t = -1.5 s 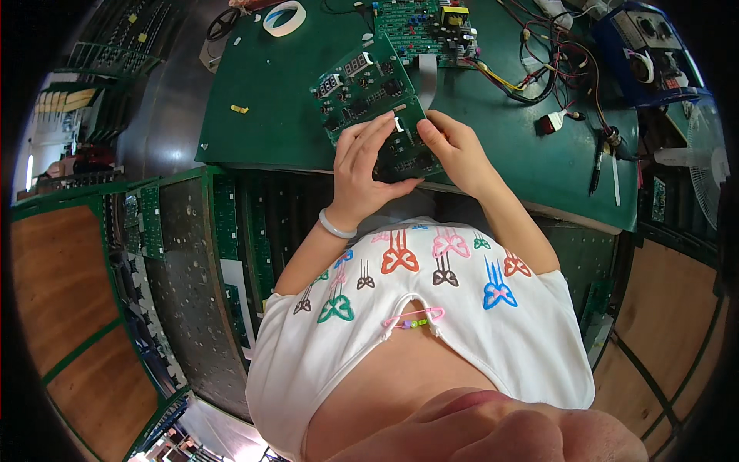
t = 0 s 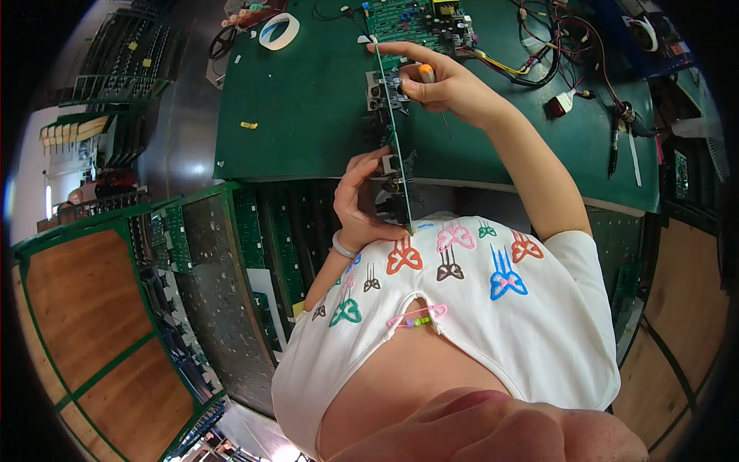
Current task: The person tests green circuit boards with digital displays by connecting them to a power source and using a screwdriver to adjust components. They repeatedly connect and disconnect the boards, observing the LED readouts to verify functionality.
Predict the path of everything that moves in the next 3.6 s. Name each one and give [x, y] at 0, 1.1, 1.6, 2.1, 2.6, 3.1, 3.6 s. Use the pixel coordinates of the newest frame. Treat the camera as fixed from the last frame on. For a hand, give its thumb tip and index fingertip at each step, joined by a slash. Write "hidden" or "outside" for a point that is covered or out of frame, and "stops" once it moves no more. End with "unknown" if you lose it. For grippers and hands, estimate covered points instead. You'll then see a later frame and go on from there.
green circuit board panel with digital displays: [393, 136] [397, 135] [370, 128] [368, 138] stops
small orange-handled screwdriver: [428, 76] [430, 70] [421, 86] [412, 100] [405, 113] stops
gray ribbon cable: [403, 85] [403, 82] [409, 61] stops
left hand: [415, 237]/[376, 161] [420, 232]/[383, 154] [416, 190]/[399, 141] [318, 149]/[311, 138] [313, 137]/[318, 134] [322, 142]/[323, 140] [323, 142]/[323, 142]
right hand: [397, 89]/[375, 51] [402, 92]/[379, 55] [543, 102]/[558, 87] [488, 90]/[502, 67] [382, 114]/[388, 103] stops

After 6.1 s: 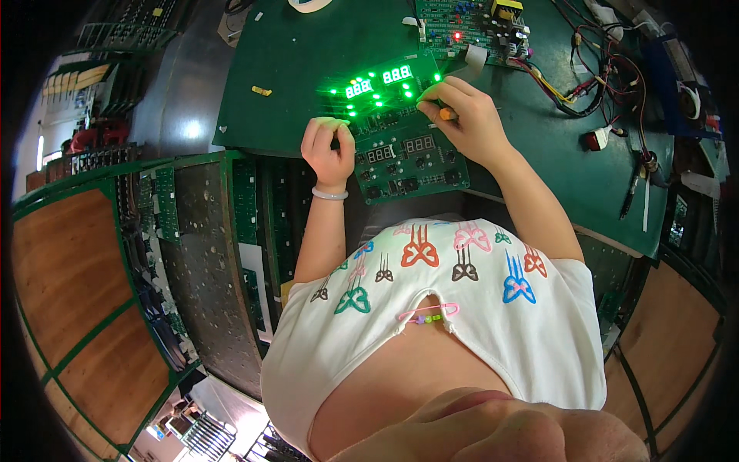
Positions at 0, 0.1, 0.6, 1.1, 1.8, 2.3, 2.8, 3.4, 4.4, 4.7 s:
small orange-handled screwdriver: hidden hidden [447, 113] [447, 113] [446, 114] [446, 114] [449, 115] [445, 107] [444, 104] [447, 89]

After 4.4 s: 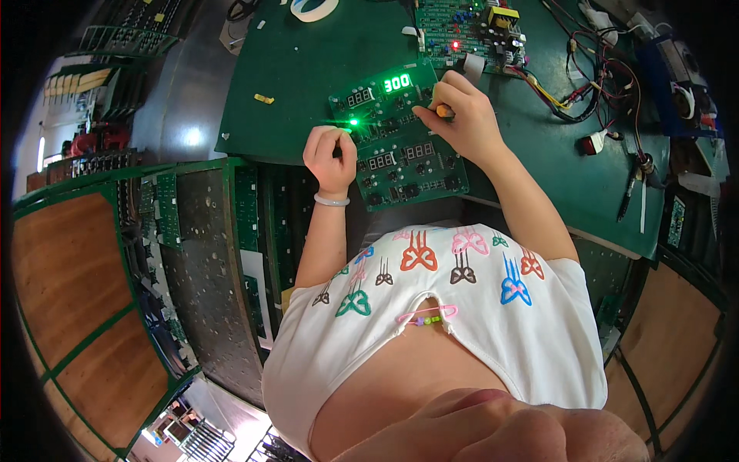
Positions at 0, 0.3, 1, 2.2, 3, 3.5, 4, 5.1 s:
small orange-handled screwdriver: [443, 111] [446, 96] [467, 51] [457, 55] [458, 57] [476, 88] [463, 98] hidden
left hand: [344, 131]/[344, 131] [345, 132]/[345, 134] [349, 134]/[347, 136] [351, 133]/[350, 137] [350, 132]/[350, 134] [350, 131]/[346, 128] [351, 129]/[345, 125] [371, 136]/[371, 111]
right hand: [420, 110]/[442, 105] [428, 102]/[444, 93] [454, 52]/[457, 37] [448, 56]/[454, 44] [444, 56]/[452, 47] [466, 90]/[459, 72] [439, 98]/[449, 85] [405, 105]/[448, 80]

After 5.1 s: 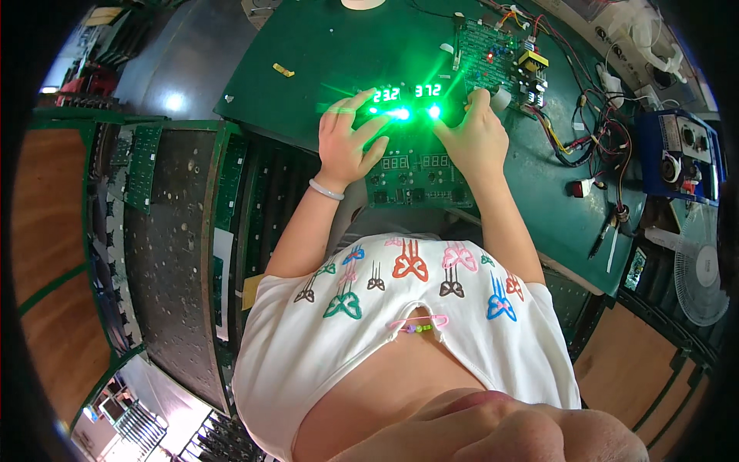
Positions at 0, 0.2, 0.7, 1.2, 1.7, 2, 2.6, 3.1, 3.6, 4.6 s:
left hand: [384, 137]/[390, 112] [383, 136]/[391, 112] [386, 135]/[392, 110] [363, 127]/[348, 98] [365, 125]/[352, 98] [363, 126]/[354, 103] [364, 126]/[358, 118] [359, 124]/[357, 116] [358, 125]/[354, 115] [366, 125]/[361, 117]
right hand: [425, 115]/[471, 103] [426, 115]/[471, 104] [432, 122]/[475, 103] [629, 152]/[637, 147] [653, 148]/[657, 141] [655, 148]/[657, 140] [655, 145]/[657, 141] [657, 141]/[658, 138] [691, 115]/[699, 132] [690, 124]/[696, 125]

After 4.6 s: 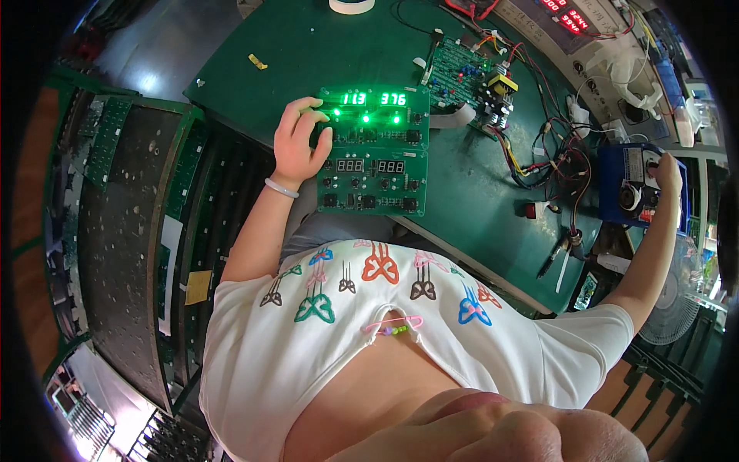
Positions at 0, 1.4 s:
right hand: [656, 158]/[661, 160] [674, 162]/[673, 157]

